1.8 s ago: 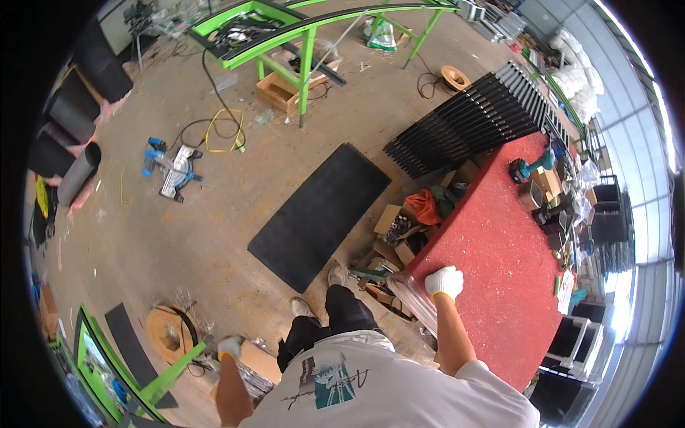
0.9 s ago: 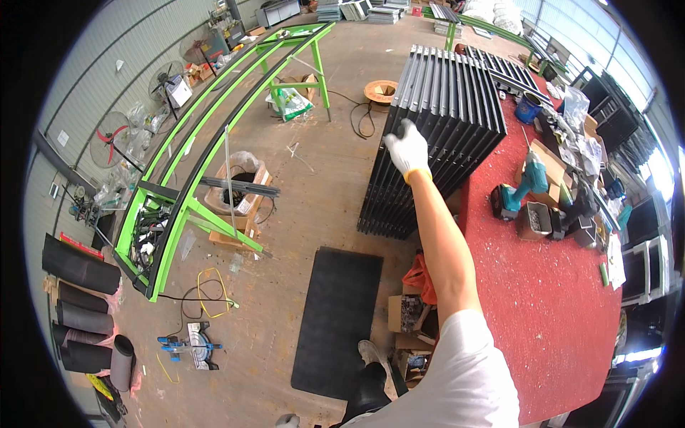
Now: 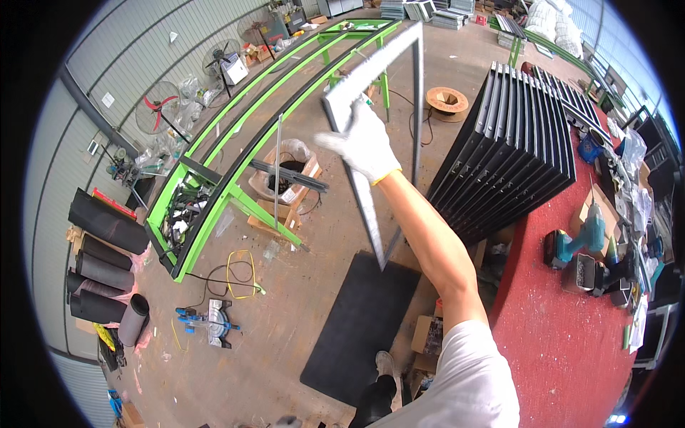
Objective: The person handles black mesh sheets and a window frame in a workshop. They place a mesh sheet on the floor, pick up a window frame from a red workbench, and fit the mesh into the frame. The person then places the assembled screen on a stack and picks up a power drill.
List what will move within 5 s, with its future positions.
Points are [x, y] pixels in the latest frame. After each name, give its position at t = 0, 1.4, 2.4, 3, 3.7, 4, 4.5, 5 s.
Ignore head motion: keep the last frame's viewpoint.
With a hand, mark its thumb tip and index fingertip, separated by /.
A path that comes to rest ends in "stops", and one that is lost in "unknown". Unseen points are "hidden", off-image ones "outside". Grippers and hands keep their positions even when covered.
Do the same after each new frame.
dark grey window frame: [387, 139] outside [568, 395] [565, 389] stops
black mesh sheet: hidden [550, 418] [550, 418] [550, 418] [550, 418] [554, 414] [555, 418] [565, 420]
left hand: [302, 420]/[297, 416] outside outside outside outside outside outside outside

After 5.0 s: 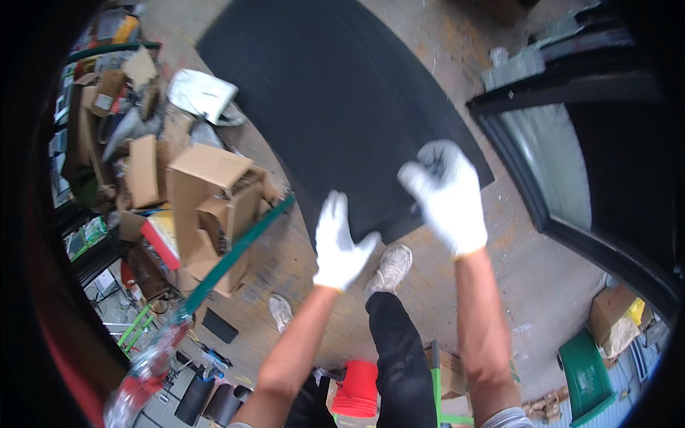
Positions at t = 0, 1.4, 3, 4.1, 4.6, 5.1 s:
black mesh sheet: [326, 107] hidden [86, 324] [81, 337] [86, 317] [78, 343]

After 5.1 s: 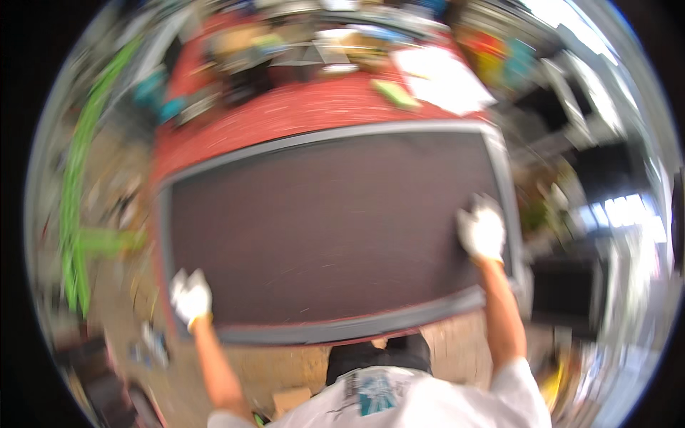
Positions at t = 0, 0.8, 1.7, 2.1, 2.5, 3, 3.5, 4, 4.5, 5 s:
black mesh sheet: [334, 223] [306, 230] [349, 225] [379, 226] [367, 219] [363, 219] [361, 216] [351, 226] [318, 245] [315, 236]
left hand: [195, 274]/[182, 275] [246, 305]/[229, 301] [230, 308]/[216, 303] [217, 302]/[203, 298] [217, 304]/[204, 301] [222, 306]/[208, 303] [222, 305]/[208, 302] [228, 303]/[213, 302] [238, 310]/[246, 311] [249, 307]/[258, 312]
right hand: [465, 213]/[478, 198] [487, 194]/[499, 183] [510, 251]/[514, 238] [519, 283]/[517, 274] [496, 268]/[501, 260] [492, 264]/[502, 257] [496, 258]/[498, 259] [519, 251]/[516, 242] [549, 220]/[539, 216] [533, 233]/[528, 230]

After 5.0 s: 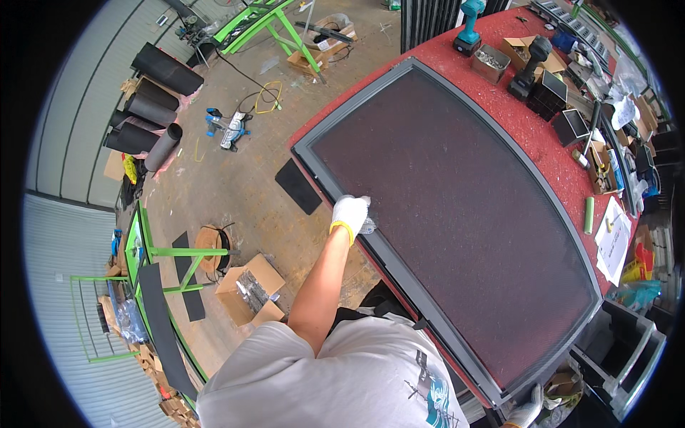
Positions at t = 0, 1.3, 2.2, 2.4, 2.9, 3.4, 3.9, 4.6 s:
black mesh sheet: [462, 219] [482, 234] [481, 245] [479, 239] [469, 229] [466, 222] [471, 219] [481, 223]
left hand: [367, 197]/[365, 208] [334, 141]/[322, 134] [330, 133]/[314, 124] [331, 136]/[315, 125] [327, 135]/[316, 127] [329, 141]/[318, 134] [334, 137]/[320, 135] [359, 132]/[338, 126]
right hand: [537, 389]/[537, 385] [519, 374]/[517, 375] [528, 380]/[526, 374] [525, 381]/[523, 375] [526, 386]/[523, 381] [521, 385]/[518, 379] [520, 392]/[521, 385] [536, 399]/[541, 392]

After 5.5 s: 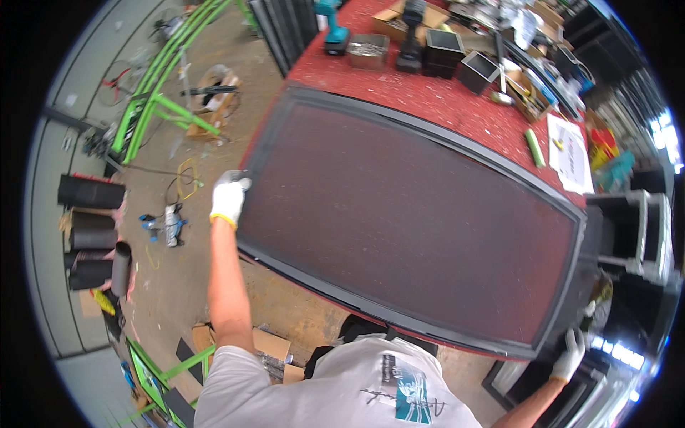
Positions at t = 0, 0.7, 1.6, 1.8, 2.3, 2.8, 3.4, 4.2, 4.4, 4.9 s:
black mesh sheet: [412, 212] [430, 222] [416, 219] [418, 220] [411, 217] [414, 218] [436, 235] [431, 234] stops
left hand: [246, 181]/[244, 174] [242, 177]/[239, 169] [241, 169]/[241, 166] [240, 169]/[240, 166] [245, 177]/[243, 174] [255, 176]/[255, 174] [235, 173]/[239, 170] stops
right hand: [572, 331]/[571, 332] [566, 325]/[563, 323] [573, 319]/[571, 314] [572, 319]/[571, 314] [562, 317]/[558, 316] [570, 320]/[568, 315] [553, 316]/[551, 313] [558, 313]/[555, 310] [557, 313]/[555, 311] [553, 316]/[549, 314]

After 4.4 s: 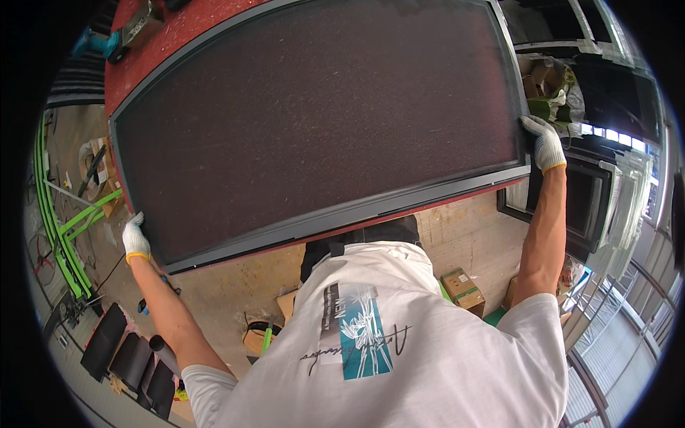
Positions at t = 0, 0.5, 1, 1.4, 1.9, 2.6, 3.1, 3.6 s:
black mesh sheet: [316, 113] [318, 116] [318, 117] [319, 113] [321, 118] [323, 115] [337, 102] [491, 102]
left hand: [139, 212]/[142, 208] [139, 215]/[143, 212] [141, 220]/[142, 213] [140, 222]/[141, 213] [135, 227]/[135, 218] [133, 227]/[133, 219] [115, 225]/[116, 219] unknown
right hand: [524, 116]/[521, 114] [520, 120]/[516, 119] [510, 128]/[509, 124] [520, 131]/[518, 124] [527, 132]/[526, 124] [520, 127]/[517, 124] [536, 132]/[536, 125] [590, 239]/[591, 231]

